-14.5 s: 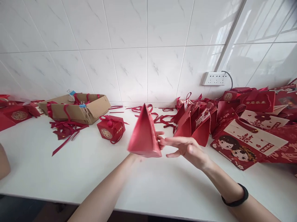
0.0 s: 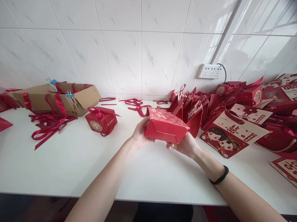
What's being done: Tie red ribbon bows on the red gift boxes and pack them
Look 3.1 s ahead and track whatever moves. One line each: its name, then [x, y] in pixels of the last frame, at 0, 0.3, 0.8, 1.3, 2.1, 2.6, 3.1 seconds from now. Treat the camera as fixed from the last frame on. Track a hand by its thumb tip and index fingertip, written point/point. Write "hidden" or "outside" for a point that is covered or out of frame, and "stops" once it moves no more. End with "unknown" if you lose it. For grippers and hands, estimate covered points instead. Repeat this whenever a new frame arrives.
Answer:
red triangular floral gift box: [166, 125] [169, 125] [163, 123] [159, 136] [168, 131] [164, 136] [155, 146]
left hand: [153, 116]/[159, 121] [158, 122]/[164, 123] [149, 112]/[157, 116] [158, 121]/[167, 125] [149, 113]/[157, 118] [145, 116]/[150, 123] [139, 112]/[151, 111]
right hand: [173, 132]/[170, 135] [169, 132]/[166, 133] [178, 125]/[183, 138] [180, 134]/[174, 148] [172, 130]/[174, 133] [169, 130]/[167, 135] [165, 142]/[166, 146]

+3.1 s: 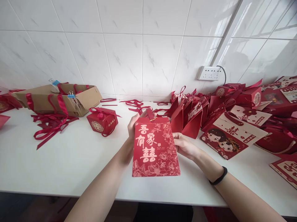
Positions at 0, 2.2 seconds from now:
red triangular floral gift box: [155, 147] [165, 127]
right hand: [166, 142]/[166, 146] [176, 125]/[174, 125]

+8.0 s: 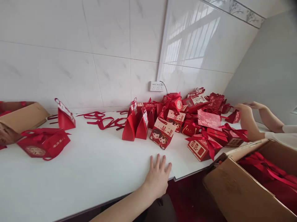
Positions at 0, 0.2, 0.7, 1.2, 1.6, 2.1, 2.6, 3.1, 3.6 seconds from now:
red gift box with ribbon bow and cream label: [202, 147] [202, 147] [167, 144] [133, 140] [106, 138] [110, 138] [108, 136] [110, 134] [111, 135]
left hand: [168, 182]/[171, 163] [176, 196]/[174, 169] [138, 185]/[146, 166] [106, 138]/[118, 139] [99, 135]/[100, 127] [104, 139]/[102, 130] [101, 135]/[98, 137] [103, 136]/[100, 138] [100, 134]/[95, 142]

